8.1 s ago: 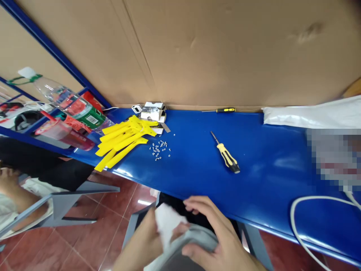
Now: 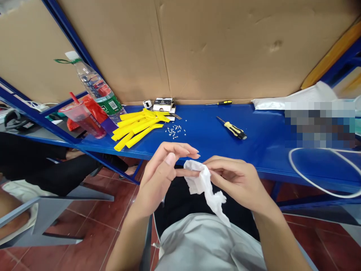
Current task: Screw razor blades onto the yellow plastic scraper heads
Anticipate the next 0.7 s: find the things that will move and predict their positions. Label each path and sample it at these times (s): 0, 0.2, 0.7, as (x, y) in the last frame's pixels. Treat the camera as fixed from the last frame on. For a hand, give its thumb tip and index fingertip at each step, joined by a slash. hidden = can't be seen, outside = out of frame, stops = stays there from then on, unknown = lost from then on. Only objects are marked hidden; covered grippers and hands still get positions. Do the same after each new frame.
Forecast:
white tissue: (205, 187) (205, 185) (211, 159)
left hand: (173, 153)/(188, 155) (173, 149)/(189, 153) (168, 136)/(180, 145)
right hand: (205, 171)/(200, 175) (205, 173)/(201, 178) (205, 150)/(204, 150)

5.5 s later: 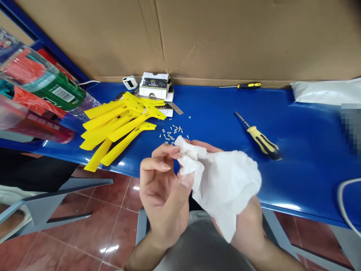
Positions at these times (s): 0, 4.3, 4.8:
left hand: (193, 175)/(169, 173) (158, 145)/(160, 150) (158, 144)/(159, 149)

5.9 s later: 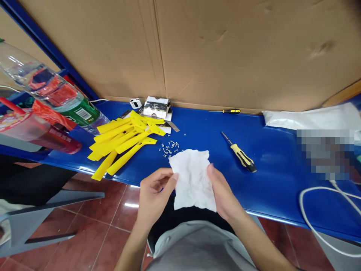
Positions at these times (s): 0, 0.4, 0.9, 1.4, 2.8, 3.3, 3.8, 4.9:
white tissue: (192, 179) (185, 177) (187, 182) (172, 176) hidden hidden hidden hidden
left hand: (178, 174)/(178, 174) (168, 172)/(166, 165) (172, 175)/(174, 159) (163, 173)/(163, 168) unknown
right hand: (203, 163)/(186, 161) (199, 169)/(191, 170) (199, 171)/(190, 180) (176, 174)/(180, 170) (247, 169)/(245, 156) (249, 172)/(244, 157) unknown

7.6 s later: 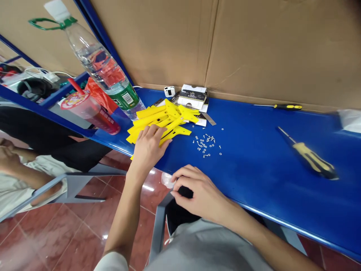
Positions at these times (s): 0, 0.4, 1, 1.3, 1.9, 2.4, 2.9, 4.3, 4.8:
yellow plastic scraper: (168, 129) (167, 128) (174, 143) (174, 142) (202, 121) (201, 70) (193, 83) (218, 106) (260, 75)
steel razor blade: (209, 119) (209, 119) (209, 119) (209, 119) (209, 119) (209, 119) (207, 114) (229, 70) (280, 28)
left hand: (169, 138)/(167, 130) (168, 140)/(169, 135) (171, 150)/(174, 141) (170, 149)/(174, 139) (214, 123)/(212, 117) (219, 59)/(211, 62) (203, 69)/(197, 77) (229, 90)/(225, 100) (196, 111)/(194, 108)
right hand: (175, 188)/(177, 194) (175, 190)/(169, 192) (171, 191)/(172, 193) (173, 189)/(168, 187) (209, 182)/(219, 191) (232, 127)/(235, 128) (212, 120)/(216, 115) (235, 82)/(270, 70) (288, 47)/outside

